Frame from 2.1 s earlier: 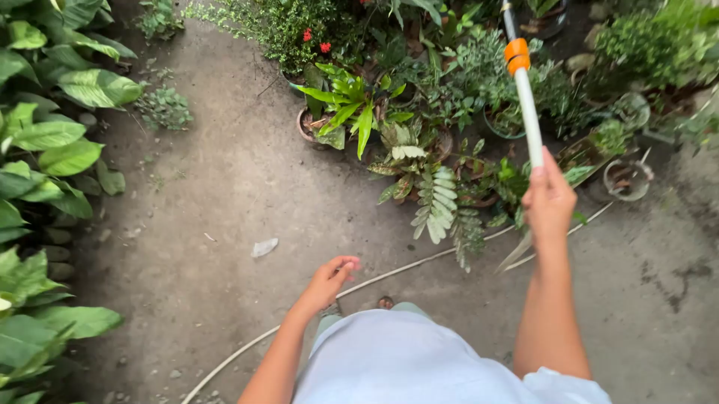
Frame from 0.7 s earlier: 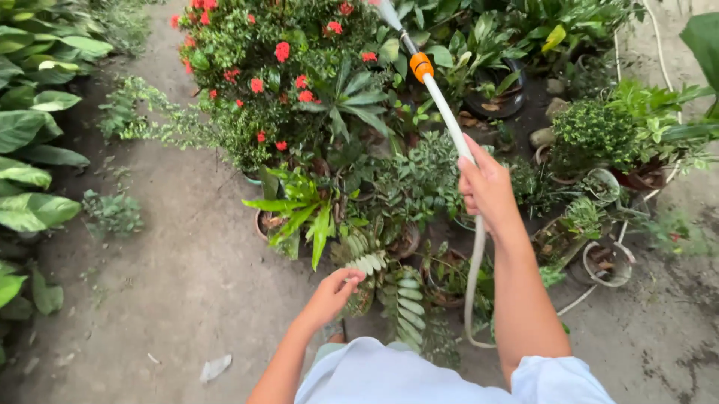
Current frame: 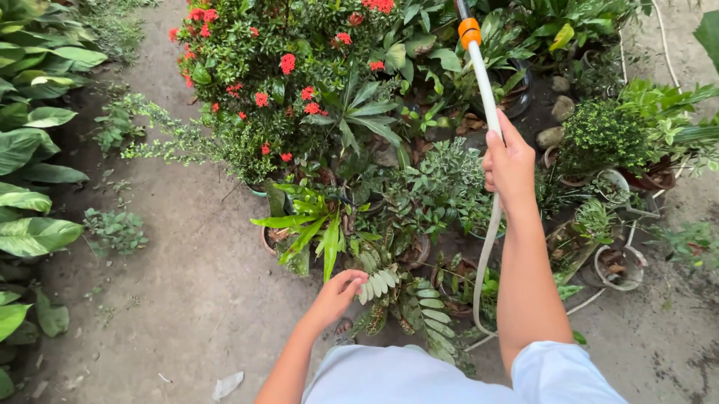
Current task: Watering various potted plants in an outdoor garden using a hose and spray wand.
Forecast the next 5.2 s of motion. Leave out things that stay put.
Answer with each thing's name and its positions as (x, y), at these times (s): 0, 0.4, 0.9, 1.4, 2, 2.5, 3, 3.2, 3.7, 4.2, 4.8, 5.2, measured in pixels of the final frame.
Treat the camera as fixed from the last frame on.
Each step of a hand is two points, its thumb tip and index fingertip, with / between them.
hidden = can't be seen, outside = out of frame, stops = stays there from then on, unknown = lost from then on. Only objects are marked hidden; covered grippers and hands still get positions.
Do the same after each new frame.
white garden hose with orange and black spray nozzle: (484, 84) (502, 86) (487, 84) (445, 84) (464, 74) (493, 76) (475, 78) (448, 85) (406, 137) (404, 174) (440, 182) (459, 208)
left hand: (360, 281)/(364, 277) (361, 276)/(366, 272) (359, 278)/(364, 274) (349, 280)/(355, 275) (349, 282)/(354, 277) (350, 282)/(356, 278) (352, 282)/(356, 277) (350, 282)/(355, 277) (343, 285)/(349, 282) (352, 283)/(357, 278) (347, 302)/(353, 298) (338, 325)/(346, 320)
right hand: (489, 135)/(496, 110) (504, 137)/(511, 114) (490, 133)/(497, 109) (458, 133)/(461, 111) (472, 121)/(475, 100) (500, 124)/(502, 104) (482, 129)/(486, 107) (460, 135)/(461, 115) (423, 181)/(422, 161) (420, 209)/(418, 192) (453, 221)/(453, 204) (458, 255)/(463, 232)

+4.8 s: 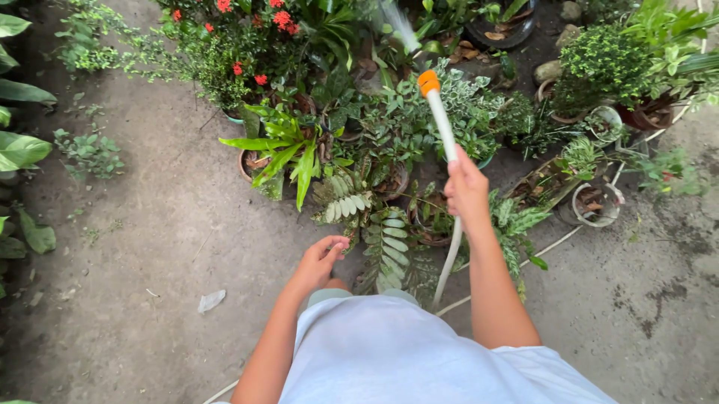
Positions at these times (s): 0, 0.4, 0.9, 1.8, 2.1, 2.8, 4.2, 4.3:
white garden hose with orange and black spray nozzle: (443, 121) (462, 150) (439, 146) (460, 255) (429, 288) (455, 339) (383, 347) (388, 347)
left hand: (341, 246)/(347, 242) (332, 268)/(340, 263) (312, 295)/(320, 290) (299, 327)/(307, 322) (302, 342)/(312, 335) (322, 396)/(331, 387) outside outside
right hand: (453, 165)/(455, 147) (457, 200)/(463, 176) (445, 206)/(450, 183) (451, 311)/(464, 291) (429, 335)/(439, 315) (457, 387)/(463, 366) (401, 395)/(403, 370) (406, 394)/(409, 369)

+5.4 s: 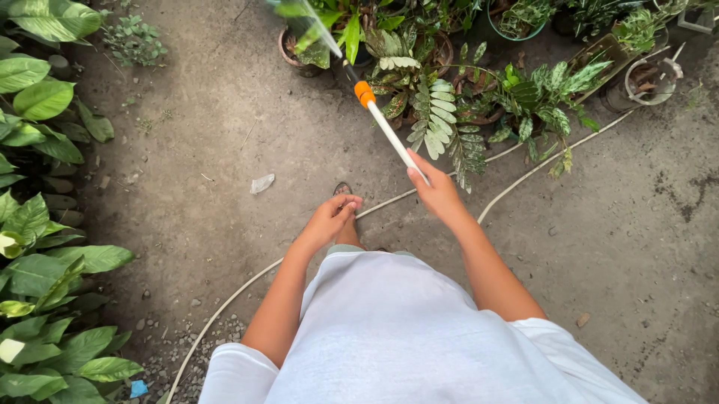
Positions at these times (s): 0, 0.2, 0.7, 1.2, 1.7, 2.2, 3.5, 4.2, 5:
white garden hose with orange and black spray nozzle: (388, 129) (376, 117) (358, 113) (462, 91) (416, 104) (508, 82) (540, 31) outside outside
left hand: (353, 205)/(360, 203) (353, 205)/(360, 202) (353, 206)/(360, 203) (359, 206)/(365, 202) (358, 204)/(365, 202) (359, 205)/(365, 203) (370, 158)/(376, 156) (364, 147)/(370, 144) (363, 158)/(368, 153)
right hand: (409, 172)/(410, 150) (400, 163)/(401, 141) (394, 165)/(392, 141) (465, 147)/(472, 126) (435, 155)/(436, 136) (508, 137)/(514, 120) (537, 100)/(541, 82) (502, 24)/(499, 1) outside

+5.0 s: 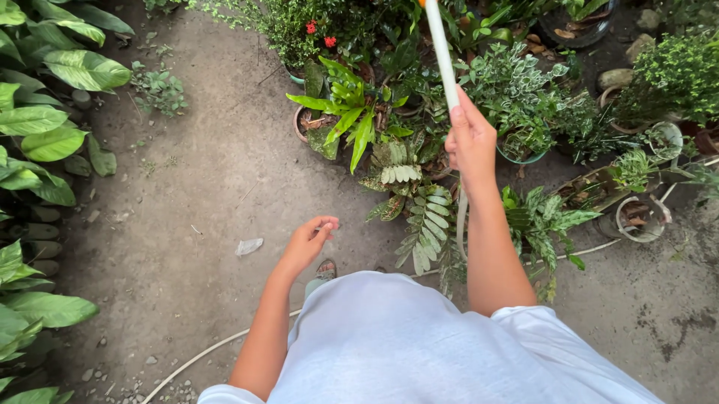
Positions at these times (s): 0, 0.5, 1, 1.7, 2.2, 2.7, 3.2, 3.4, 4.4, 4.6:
white garden hose with orange and black spray nozzle: (442, 47) (421, 88) (417, 102) (410, 111) (404, 83) (413, 59) (414, 79) (403, 89) (420, 123) (447, 153)
left hand: (330, 226)/(337, 222) (331, 230)/(338, 226) (331, 232)/(337, 229) (331, 236)/(337, 231) (330, 234)/(336, 230) (331, 236)/(336, 232) (330, 239)/(336, 234) (331, 239)/(337, 234) (335, 241)/(341, 238) (345, 244)/(351, 241)
right hand: (456, 109)/(456, 88) (437, 135)/(435, 118) (428, 143)/(428, 127) (420, 150)/(420, 135) (418, 129)/(418, 112) (428, 104)/(427, 84) (424, 125)/(425, 107) (414, 133)/(415, 117) (422, 161)/(426, 146) (447, 186)/(451, 173)

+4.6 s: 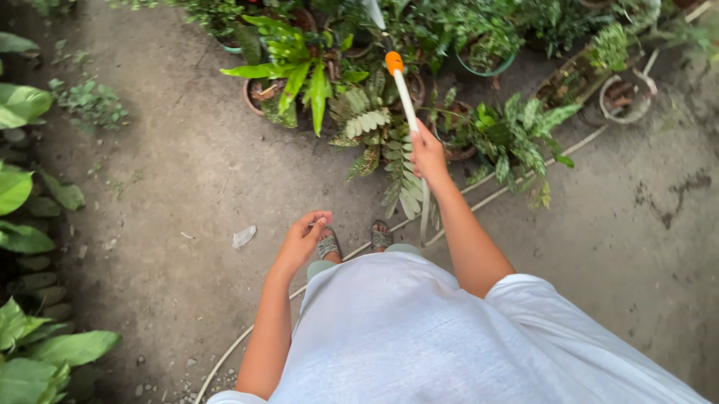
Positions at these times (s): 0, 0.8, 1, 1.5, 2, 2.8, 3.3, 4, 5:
white garden hose with orange and black spray nozzle: (406, 98) (482, 139) (478, 158) (524, 170) (566, 180) (585, 193) (566, 194) (583, 213) (575, 196)
left hand: (323, 221)/(330, 215) (364, 232)/(370, 230) (354, 237)/(360, 235) (330, 260)/(337, 256) (356, 263)/(362, 260) (402, 261)/(407, 260) (379, 268)/(385, 267) (373, 272)/(380, 270) (366, 274)/(372, 272)
right hand: (413, 133)/(415, 118) (480, 176)/(483, 163) (482, 189)/(484, 179) (514, 203)/(519, 193) (556, 220)/(562, 207) (573, 239)/(579, 227) (557, 238)/(563, 227) (568, 255)/(574, 244) (562, 240)/(568, 224)

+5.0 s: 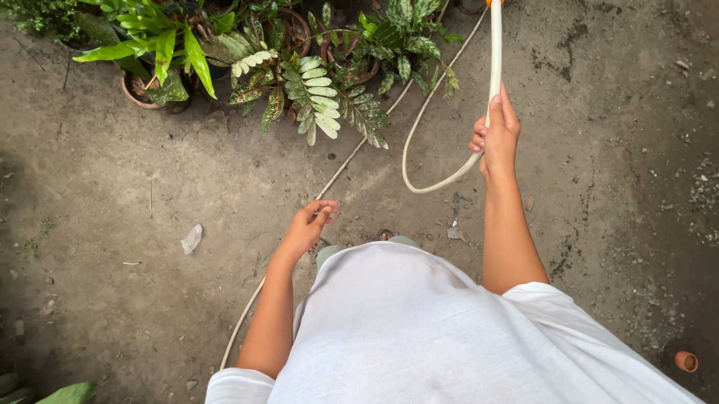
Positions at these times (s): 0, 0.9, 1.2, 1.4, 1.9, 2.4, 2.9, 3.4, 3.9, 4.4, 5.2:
white garden hose with orange and black spray nozzle: (497, 49) outside outside outside (466, 2) outside outside (443, 40) (358, 88) (366, 113) (502, 82)
left hand: (329, 210)/(336, 206) (325, 211)/(332, 207) (325, 208)/(331, 203) (323, 209)/(330, 205) (322, 211)/(328, 206) (320, 215)/(326, 210) (316, 219)/(322, 214) (321, 222)/(328, 216) (338, 230)/(343, 224) (379, 235)/(378, 226) (395, 218)/(396, 211)
right hand: (498, 99)/(499, 81) (493, 36)/(493, 13) (473, 25)/(469, 1) (468, 26)/(465, 2) (477, 54)/(474, 35) (445, 23)/outside (407, 35)/(400, 13) (455, 88)/(453, 70) (389, 126)/(382, 108) (406, 142)/(393, 127) (526, 104)/(518, 102)

